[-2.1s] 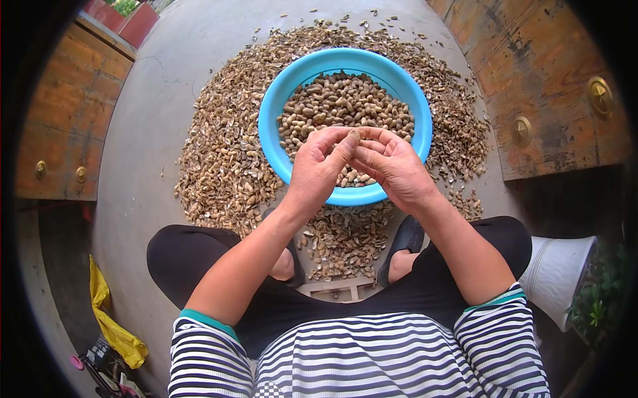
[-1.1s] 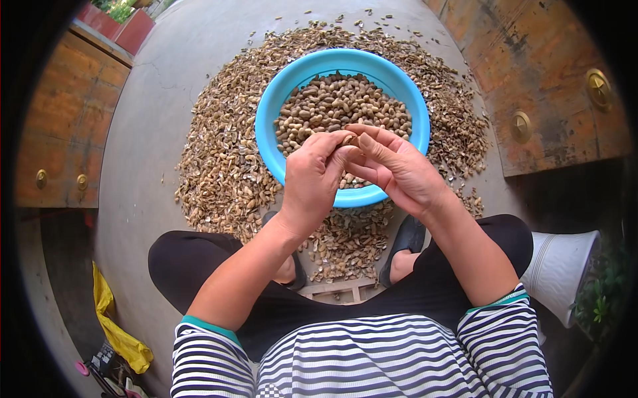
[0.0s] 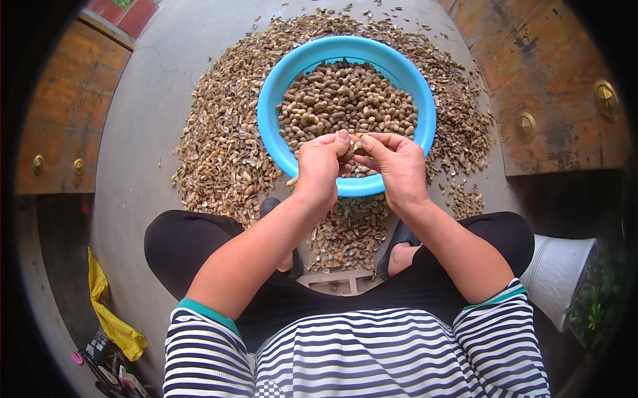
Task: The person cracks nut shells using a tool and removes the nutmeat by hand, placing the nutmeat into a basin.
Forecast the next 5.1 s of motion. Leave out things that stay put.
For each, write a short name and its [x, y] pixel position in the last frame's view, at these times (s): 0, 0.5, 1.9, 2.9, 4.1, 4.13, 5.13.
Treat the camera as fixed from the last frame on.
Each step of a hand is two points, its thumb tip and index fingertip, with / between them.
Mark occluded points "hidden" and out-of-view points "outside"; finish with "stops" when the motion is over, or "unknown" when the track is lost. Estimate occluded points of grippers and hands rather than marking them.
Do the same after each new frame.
left hand: [346, 132]/[358, 140] [336, 127]/[348, 130] [354, 126]/[366, 131] [351, 119]/[362, 121] [340, 187]/[339, 184] [339, 183]/[338, 180] [331, 177]/[329, 175]
right hand: [368, 136]/[363, 136] [371, 130]/[367, 131] [368, 139]/[354, 141] [370, 135]/[359, 133] [375, 178]/[368, 176] [377, 173]/[372, 170] [357, 141]/[350, 143]

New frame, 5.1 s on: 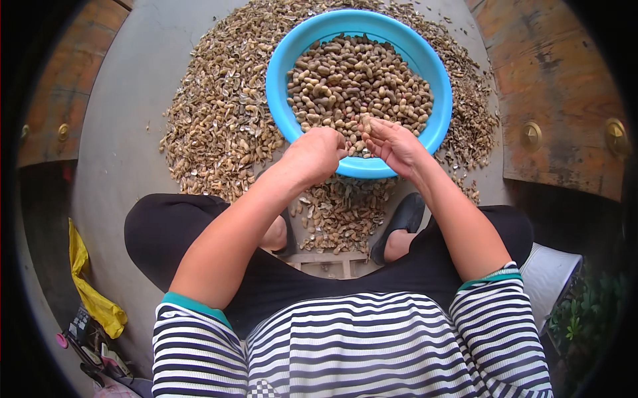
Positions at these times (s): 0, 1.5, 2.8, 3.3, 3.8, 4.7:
pliers with tan handles: hidden [387, 105] [364, 134] [336, 141] [324, 154] [324, 154]
peanut in shell: [366, 124] [430, 94] [422, 112] [390, 129] [384, 130] [396, 123]
left hand: [343, 155]/[340, 153] [348, 149]/[370, 116] [334, 164]/[351, 147] [321, 157]/[320, 151] [388, 126]/[389, 125] [395, 130]/[392, 134]
right hand: [374, 121]/[365, 122] [442, 97]/[428, 92] [422, 113]/[420, 111] [396, 130]/[388, 126] [390, 133]/[376, 129] [403, 118]/[386, 121]

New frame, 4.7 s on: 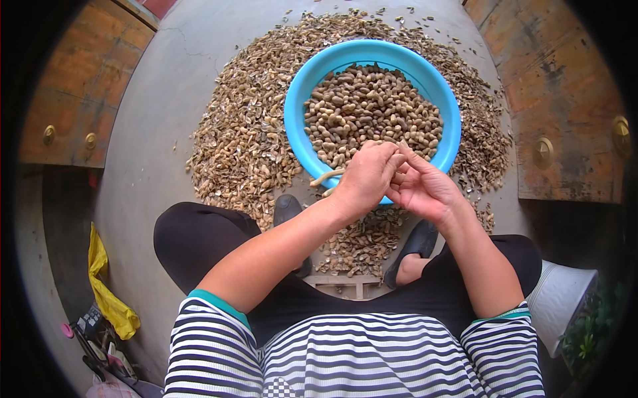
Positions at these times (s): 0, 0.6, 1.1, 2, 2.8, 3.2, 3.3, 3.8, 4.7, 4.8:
peanut in shell: [400, 150] [401, 152] [403, 151] [398, 143] [390, 149] [387, 148] [390, 149] hidden hidden hidden
peanut in shell: hidden hidden hidden hidden hidden [381, 180] [381, 180] [387, 166] [396, 140] [399, 143]
left hand: [398, 157]/[396, 160] [400, 156]/[399, 159] [405, 156]/[402, 161] [396, 149]/[399, 142] [389, 151]/[396, 150] [378, 144]/[391, 143] [376, 142]/[389, 140] [313, 113]/[311, 89] [392, 148]/[393, 139] [395, 151]/[397, 140]
right hand: [406, 145]/[391, 149] [408, 145]/[390, 152] [412, 141]/[393, 147] [413, 142]/[397, 142] [401, 147]/[384, 154] [403, 145]/[383, 155] [407, 141]/[386, 151] [405, 131]/[405, 134] [411, 134]/[389, 142] [414, 134]/[388, 143]

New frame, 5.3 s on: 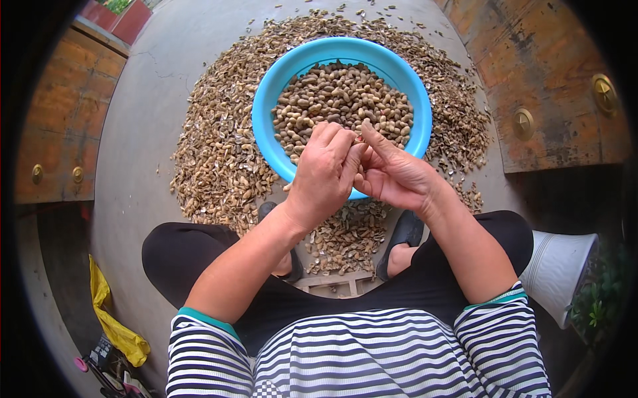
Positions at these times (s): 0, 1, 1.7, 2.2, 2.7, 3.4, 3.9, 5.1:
pliers with tan handles: [288, 187] [288, 187] [321, 171] [318, 169] [307, 146] [315, 135] [338, 149] [345, 161]
peanut in shell: [358, 141] [374, 125] hidden hidden hidden hidden hidden hidden
peanut in shell: hidden hidden hidden hidden hidden [368, 125] [374, 126] [376, 136]
left hand: [361, 147]/[356, 148] [328, 120]/[333, 123] [327, 203]/[324, 198] [316, 198]/[315, 183] [327, 157]/[328, 151] [306, 175]/[324, 142] [316, 186]/[334, 156] [318, 192]/[339, 163]
right hand: [372, 125]/[348, 141] [366, 127]/[367, 123] [361, 185]/[356, 179] [352, 170]/[344, 168] [356, 154]/[355, 151] [376, 127]/[368, 121] [384, 124]/[378, 118] [378, 141]/[373, 135]

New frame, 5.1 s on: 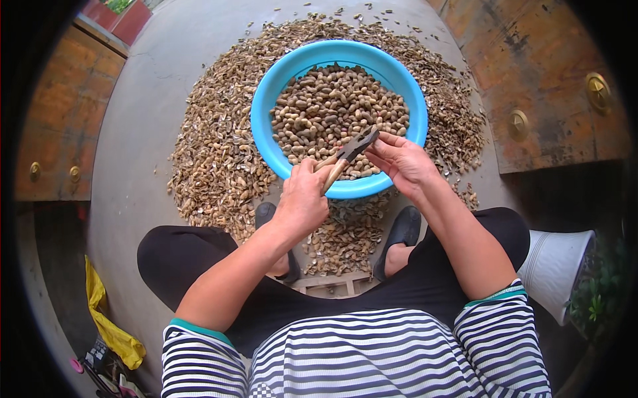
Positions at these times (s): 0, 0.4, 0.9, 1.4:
pliers with tan handles: [344, 159] [344, 162] [312, 163] [276, 179]
peanut in shell: [374, 135] [375, 137] [378, 143] [371, 151]
left hand: [316, 190]/[338, 162] [317, 193]/[339, 168] [299, 180]/[298, 176] [317, 170]/[314, 166]

